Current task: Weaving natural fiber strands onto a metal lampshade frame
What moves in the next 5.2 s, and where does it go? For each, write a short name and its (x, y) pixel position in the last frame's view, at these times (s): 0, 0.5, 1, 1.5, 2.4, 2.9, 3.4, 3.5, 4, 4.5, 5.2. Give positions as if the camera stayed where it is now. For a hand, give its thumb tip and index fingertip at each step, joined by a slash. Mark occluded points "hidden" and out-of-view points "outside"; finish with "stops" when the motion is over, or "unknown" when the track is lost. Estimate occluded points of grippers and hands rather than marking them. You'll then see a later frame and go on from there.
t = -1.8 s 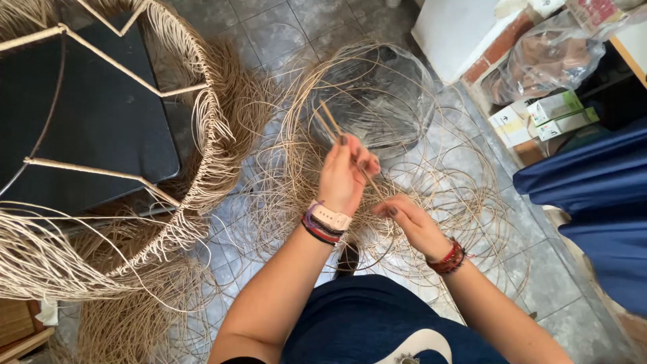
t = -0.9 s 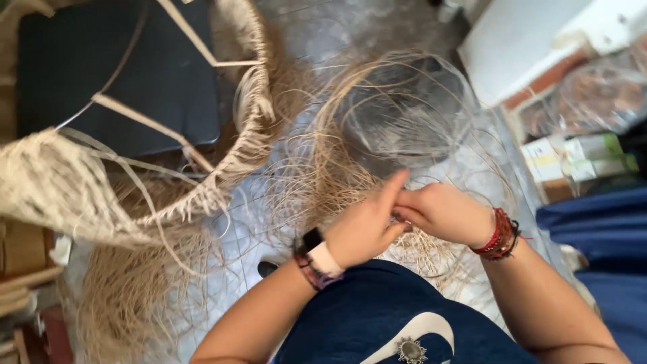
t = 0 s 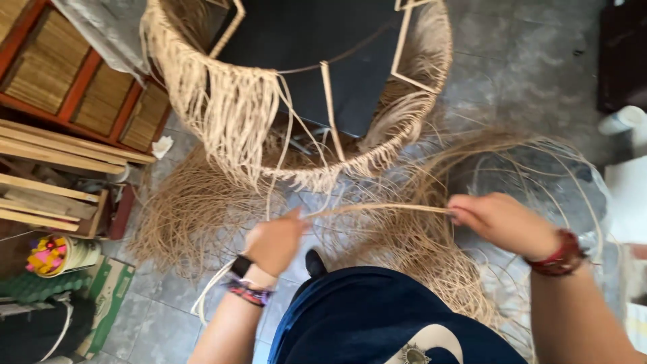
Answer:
tan fiber strand: (374, 206) (315, 170) (287, 174) (292, 157) (302, 121) (284, 34) (319, 88) (316, 83) (325, 79) (319, 100) (310, 101)
left hand: (307, 226)/(304, 222) (249, 195)/(247, 190) (250, 196)/(255, 187) (281, 172)/(272, 136) (265, 136)/(270, 133) (307, 87)/(314, 76) (333, 116)/(335, 120) (328, 120)/(328, 123) (322, 76)/(313, 69) (325, 128)/(332, 120) (328, 122)/(331, 110)
right hand: (455, 214)/(449, 213) (357, 175)/(357, 175) (323, 175)/(326, 178) (316, 156)/(322, 160) (349, 109)/(337, 115) (307, 38)/(297, 26) (325, 96)/(313, 91) (323, 95)/(316, 99) (329, 84)/(325, 85) (321, 96)/(324, 97) (311, 95)/(312, 99)

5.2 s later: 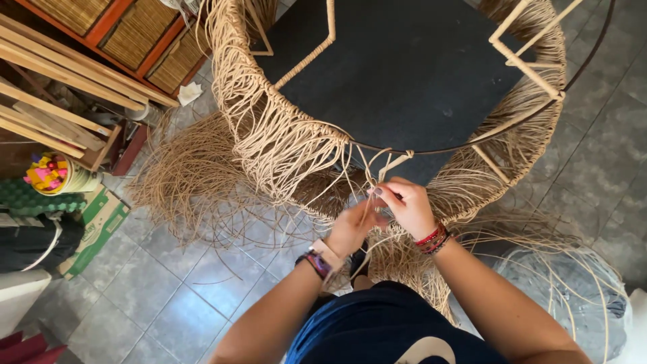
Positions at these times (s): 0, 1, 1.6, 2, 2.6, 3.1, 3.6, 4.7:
tan fiber strand: (370, 188) (358, 193) (364, 198) (363, 186) (357, 190) (365, 173) (364, 146) (332, 183)
left hand: (381, 216)/(389, 204) (380, 230)/(381, 246) (358, 281)/(348, 289) (363, 211)/(374, 206) (355, 211)/(366, 215) (364, 169)/(363, 166) (361, 94)/(355, 104) (307, 247)/(320, 236)
right hand: (375, 188)/(374, 193) (365, 187)/(365, 194) (370, 190)/(366, 196) (367, 188)/(362, 191) (360, 187)/(355, 191) (377, 182)/(371, 177) (376, 192)/(360, 189) (352, 151)/(353, 149)

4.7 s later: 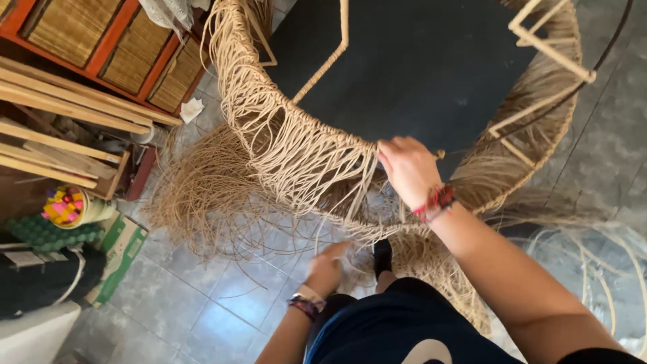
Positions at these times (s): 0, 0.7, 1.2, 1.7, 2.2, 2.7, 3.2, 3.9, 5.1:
left hand: (341, 255)/(352, 242) (446, 336)/(456, 339) outside (476, 331)/(473, 336) outside outside outside outside outside
right hand: (378, 155)/(379, 153) (450, 323)/(459, 309) (513, 353)/(506, 346) (521, 323)/(517, 314) outside outside outside outside outside

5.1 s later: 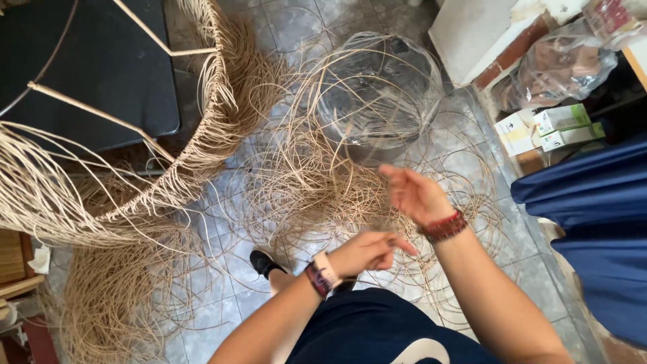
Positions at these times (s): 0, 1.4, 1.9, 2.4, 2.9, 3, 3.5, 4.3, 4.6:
tan fiber strand: (390, 210) (385, 225) (391, 197) (396, 193) (393, 208) (394, 207) (404, 210) (412, 224) (379, 219)
left hand: (390, 240)/(405, 242) (365, 188)/(381, 182) (388, 233)/(401, 233) (406, 244)/(411, 237) (385, 175)/(410, 173) (382, 172)/(405, 173) (388, 173)/(405, 185) (366, 235)/(371, 232) (309, 251)/(302, 226)
right hand: (404, 172)/(381, 175) (397, 238)/(392, 254) (401, 163)/(390, 163) (398, 207)/(392, 223) (416, 241)/(414, 259) (421, 244)/(412, 261) (433, 242)/(433, 257) (461, 236)/(463, 241) (438, 226)/(445, 226)

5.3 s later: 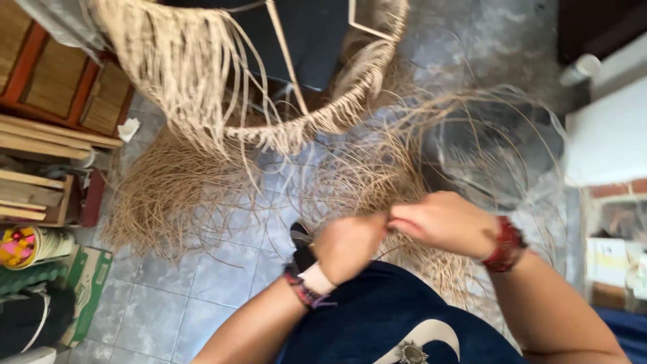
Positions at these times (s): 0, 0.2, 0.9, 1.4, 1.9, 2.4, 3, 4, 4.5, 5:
tan fiber strand: (387, 217) (332, 171) (260, 115) (263, 73) (252, 54) outside (268, 28) (266, 26) (267, 40) (268, 45)
left hand: (379, 234)/(371, 209) (258, 188)/(255, 205) (254, 138)/(248, 113) (263, 88)/(261, 74) (211, 77)/(216, 73) (229, 28)/(235, 17) (276, 53)/(280, 57) (275, 41)/(274, 40) (281, 58)/(274, 58) (294, 70)/(302, 66)
right hand: (401, 222)/(401, 222) (408, 167)/(404, 168) (267, 120)/(273, 128) (273, 80)/(271, 90) (301, 27)/(291, 36) outside (268, 23)/(258, 10) (278, 29)/(273, 32) (268, 29)/(270, 33) (265, 30)/(267, 35)

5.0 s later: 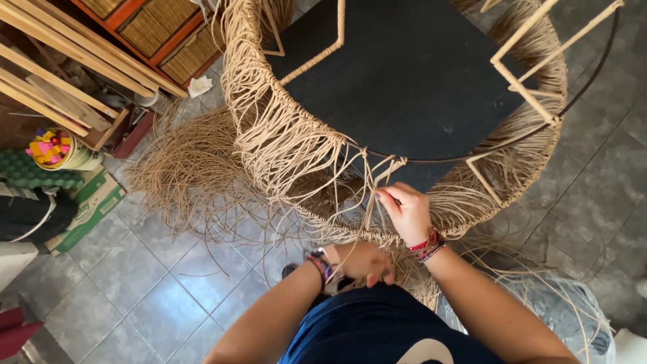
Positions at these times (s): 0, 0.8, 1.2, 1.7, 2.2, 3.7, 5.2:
tan fiber strand: (370, 200) (347, 204) (346, 201) (346, 200) (357, 185) (362, 168) (368, 182)
left hand: (382, 238)/(392, 239) (365, 239)/(371, 255) (363, 255)/(364, 265) (357, 248)/(359, 255) (362, 240)/(359, 239) (335, 145)/(353, 166) (373, 201)/(372, 222)
right hand: (377, 192)/(375, 195) (363, 191)/(360, 192) (365, 190)/(362, 190) (363, 188)/(358, 190) (362, 188)/(356, 190) (373, 188)/(364, 179) (382, 204)/(380, 196)

